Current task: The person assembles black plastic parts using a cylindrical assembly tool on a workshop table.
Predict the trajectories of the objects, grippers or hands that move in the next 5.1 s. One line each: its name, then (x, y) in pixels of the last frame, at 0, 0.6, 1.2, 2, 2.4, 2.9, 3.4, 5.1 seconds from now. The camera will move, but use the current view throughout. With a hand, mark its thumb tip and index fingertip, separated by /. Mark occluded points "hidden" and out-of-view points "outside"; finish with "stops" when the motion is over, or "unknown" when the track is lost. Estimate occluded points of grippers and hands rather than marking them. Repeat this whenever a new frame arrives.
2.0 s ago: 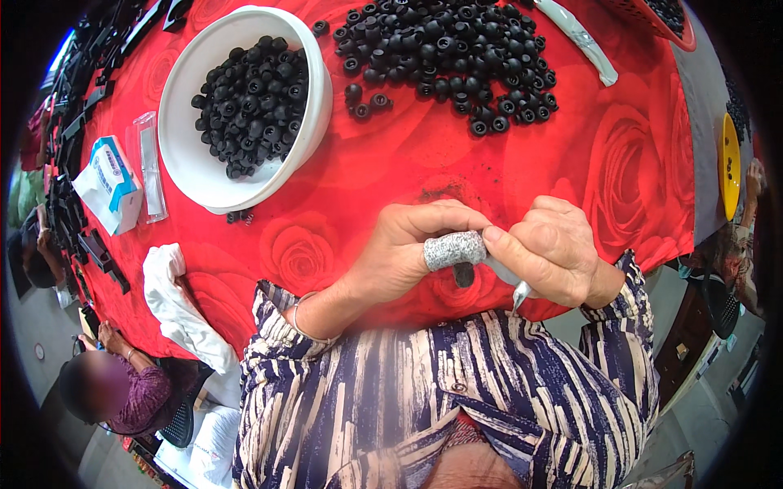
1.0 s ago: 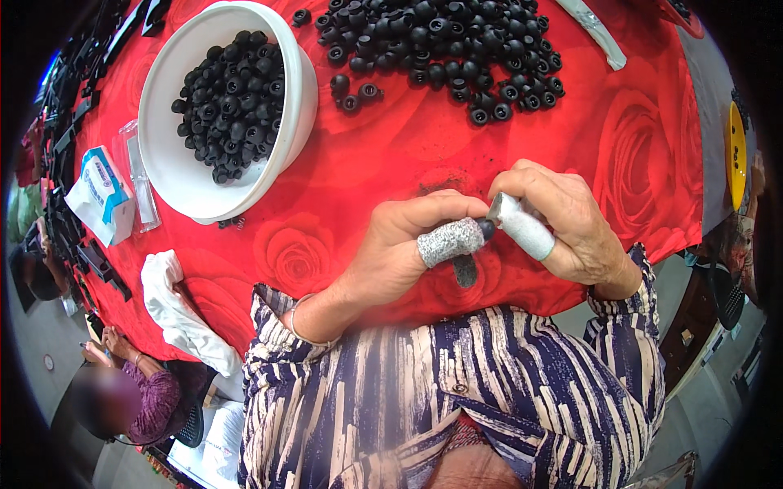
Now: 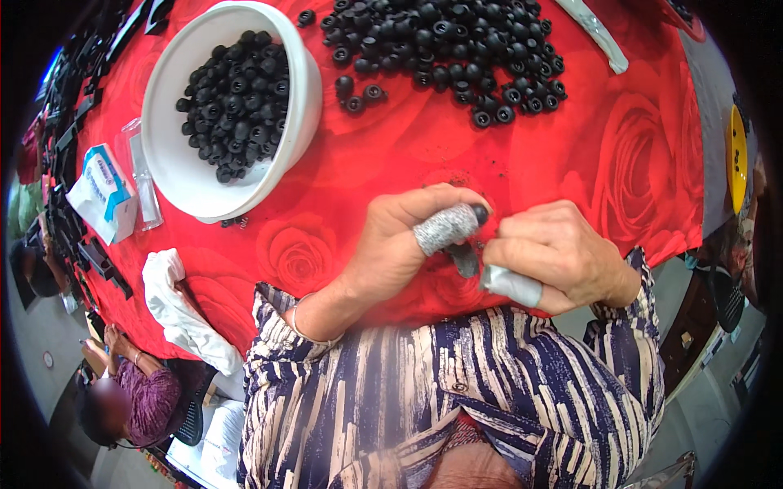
small metal trimming blade tool: (488, 278) (494, 207) (494, 214) (493, 206) (492, 211) (504, 231) (510, 265) (525, 222)
round black plastic cap: (478, 214) (483, 222) (484, 226) (482, 221) (482, 226) (481, 215) (495, 233) hidden
round black plastic cap: (373, 93) (373, 93) (373, 93) (373, 93) (373, 93) (373, 93) (373, 93) (476, 191)
left hand: (468, 224)/(486, 210) (466, 227)/(486, 209) (468, 231)/(488, 215) (467, 227)/(487, 211) (466, 231)/(487, 215) (468, 222)/(486, 211) (480, 236)/(502, 229) (451, 182)/(460, 149)
right hand: (499, 274)/(498, 249) (504, 224)/(496, 200) (504, 226)/(496, 205) (502, 222)/(495, 199) (503, 226)/(496, 206) (504, 243)/(503, 212) (502, 245)/(501, 224) (494, 212)/(506, 180)

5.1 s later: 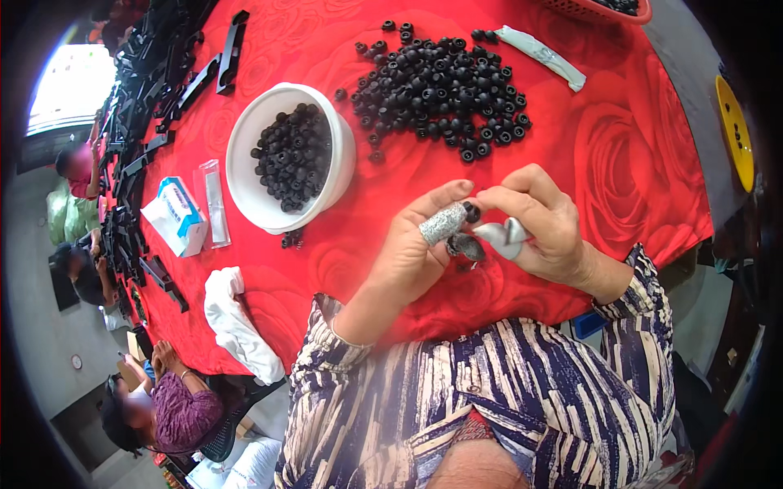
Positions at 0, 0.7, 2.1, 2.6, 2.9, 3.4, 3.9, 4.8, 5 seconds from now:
small metal trimming blade tool: (511, 231) (516, 239) (520, 274) (523, 277) (522, 274) (502, 215) (492, 226) (510, 228) (500, 252)
round black plastic cap: (471, 211) (486, 226) (475, 241) (477, 240) (475, 239) (478, 234) (480, 235) (471, 225) (477, 233)
left hand: (453, 208)/(462, 184) (471, 227)/(489, 221) (473, 251)/(492, 238) (476, 254)/(493, 240) (474, 251)/(490, 239) (471, 243)/(489, 231) (468, 244)/(485, 224) (462, 234)/(479, 219) (475, 240)/(492, 232)
right hand: (488, 228)/(487, 197) (484, 243)/(486, 212) (487, 259)/(482, 233) (493, 260)/(484, 230) (494, 257)/(480, 230) (507, 233)/(494, 206) (506, 240)/(493, 216) (499, 247)/(489, 207) (490, 250)/(482, 217)

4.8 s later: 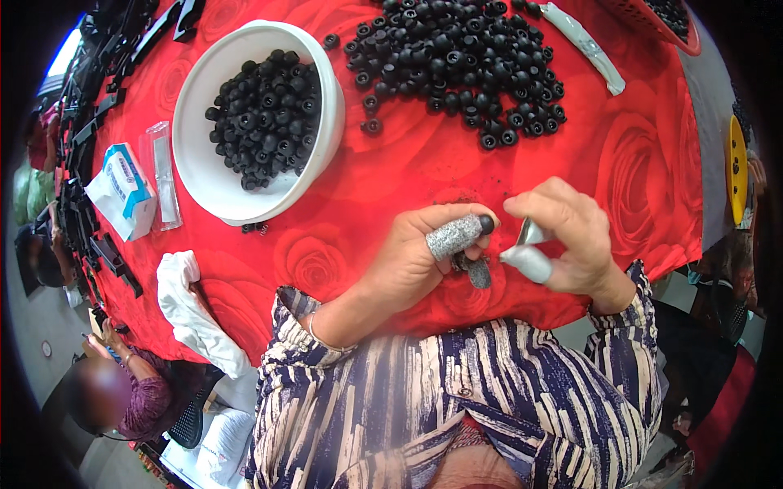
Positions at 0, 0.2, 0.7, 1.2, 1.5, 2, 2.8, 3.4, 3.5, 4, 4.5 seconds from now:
small metal trimming blade tool: (529, 232) (513, 257) (529, 278) (537, 247) (528, 251) (532, 235) (525, 256) (532, 299) (533, 300) (529, 306) (537, 262)
round black plastic cap: (372, 126) (372, 126) (372, 126) (372, 126) (410, 156) (474, 215) (490, 240) (495, 258) (494, 258) (492, 257) (488, 242)
left hand: (470, 230)/(488, 213) (483, 238)/(501, 230) (464, 237)/(474, 210) (392, 187)/(396, 149) (393, 151)/(399, 116) (463, 214)/(467, 178) (469, 243)/(487, 225) (478, 261)/(496, 248) (479, 262)/(497, 249) (480, 265)/(496, 248) (481, 250)/(495, 235)
right hand: (510, 249)/(510, 206) (497, 250)/(500, 217) (499, 249)/(509, 237) (514, 224)/(526, 204) (508, 231)/(515, 209) (496, 239)/(500, 203) (490, 262)/(498, 231) (494, 280)/(502, 252) (496, 280)/(502, 252) (507, 280)/(504, 253) (507, 269)/(508, 233)

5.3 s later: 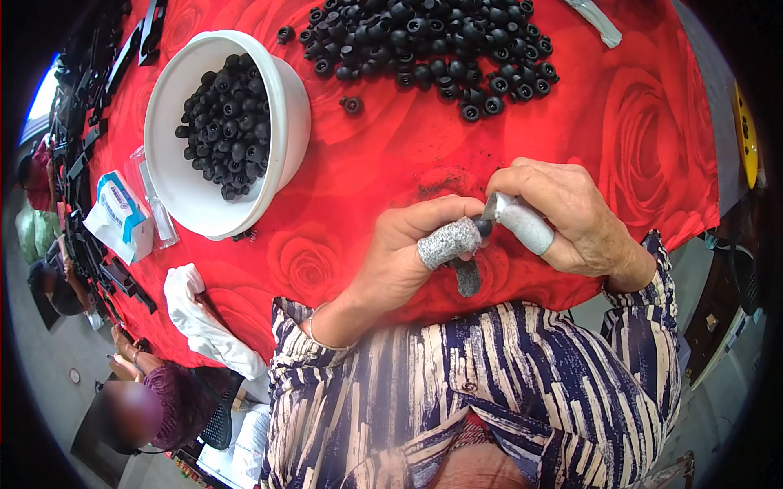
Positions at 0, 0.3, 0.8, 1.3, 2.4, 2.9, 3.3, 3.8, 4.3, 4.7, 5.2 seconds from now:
small metal trimming blade tool: (492, 208) (492, 215) (492, 221) (521, 220) (499, 199) (494, 210) (503, 249) (542, 240) (526, 242) (528, 221) (525, 261)
round black plastic cap: (482, 227) (484, 231) (484, 232) (474, 212) (481, 217) (480, 217) (488, 223) hidden hidden hidden hidden
round black plastic cap: (351, 105) (351, 105) (351, 105) (351, 105) (351, 105) (351, 105) (351, 105) (351, 105) (414, 158) (468, 211) (488, 244)
left hand: (467, 236)/(487, 210) (470, 237)/(489, 214) (469, 240)/(488, 217) (453, 216)/(476, 194) (457, 225)/(482, 201) (459, 226)/(481, 200) (474, 236)/(495, 217) (190, 172)/(156, 154) (356, 119)/(359, 84) (451, 206)/(452, 165) (469, 240)/(485, 229)
right hand: (505, 215)/(497, 194) (504, 223)/(498, 202) (502, 230)/(500, 209) (498, 233)/(491, 188) (504, 214)/(497, 180) (505, 217)/(492, 190) (490, 247)/(487, 209) (508, 220)/(522, 191) (503, 220)/(506, 195) (494, 228)/(493, 187) (481, 256)/(478, 223)

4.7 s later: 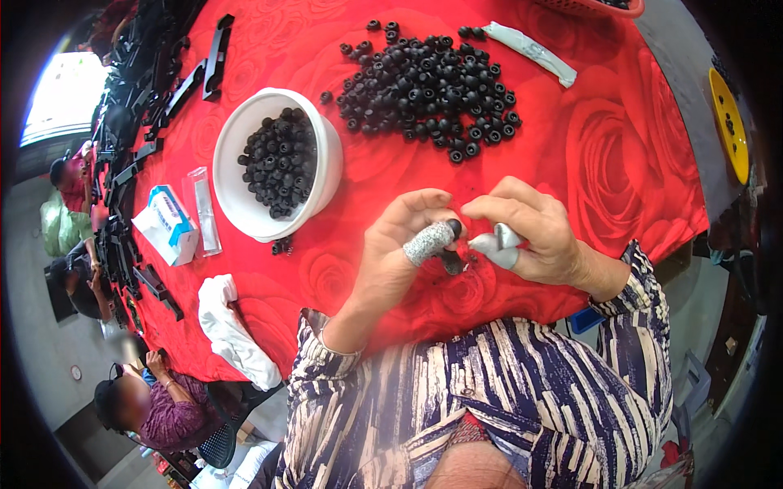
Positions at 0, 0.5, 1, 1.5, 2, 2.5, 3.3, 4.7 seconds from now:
small metal trimming blade tool: (504, 236) (505, 269) (511, 283) (507, 283) (516, 305) (518, 304) (483, 237) (482, 282)
round black plastic cap: (454, 227) (472, 253) (471, 259) (469, 260) (473, 263) (471, 266) (465, 249) (454, 235)
left hand: (445, 229)/(446, 199) (461, 257)/(476, 250) (463, 264)/(479, 254) (464, 264)/(483, 256) (466, 267)/(486, 257) (470, 277)/(489, 270) (458, 257)/(477, 242) (443, 244)/(461, 228)
right hand: (480, 245)/(473, 210) (471, 270)/(464, 239) (485, 274)/(469, 244) (476, 276)/(468, 247) (498, 279)/(478, 255) (496, 283)/(481, 262) (492, 252)/(481, 225) (489, 285)/(477, 253)

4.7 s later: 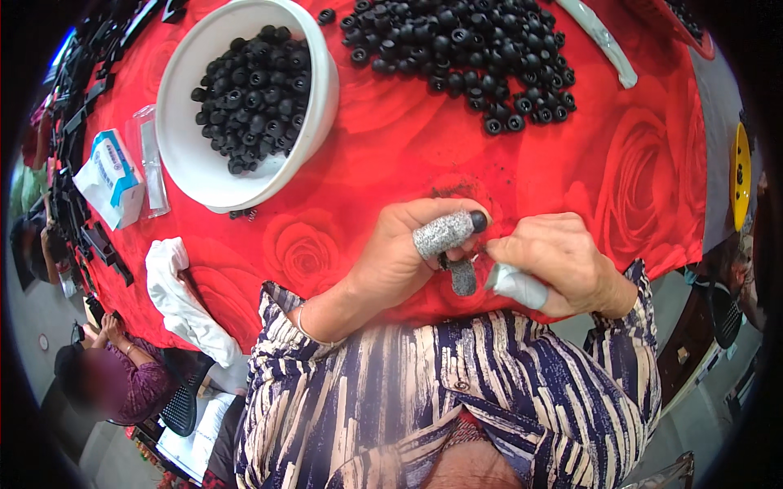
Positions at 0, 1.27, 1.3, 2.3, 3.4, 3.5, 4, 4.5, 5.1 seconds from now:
small metal trimming blade tool: (495, 278) (485, 174) (485, 179) (498, 246) (547, 285) (546, 300) (528, 306) (530, 216) (498, 226)
round black plastic cap: hidden (496, 126) (497, 131) (470, 206) (493, 262) (492, 264) (490, 246) (483, 236) (487, 240)
left hand: (457, 226)/(479, 208) (243, 143)/(220, 109) (248, 140)/(222, 108) (450, 218)/(450, 193) (475, 264)/(494, 253) (479, 267)/(497, 254) (478, 251)/(496, 237) (471, 242)/(489, 229) (469, 243)/(488, 223)
right hand: (500, 280)/(496, 244) (501, 157)/(488, 127) (501, 162)/(489, 134) (473, 220)/(482, 195) (492, 285)/(491, 253) (495, 282)/(494, 253) (518, 271)/(502, 242) (526, 231)/(515, 209) (505, 244)/(503, 215)

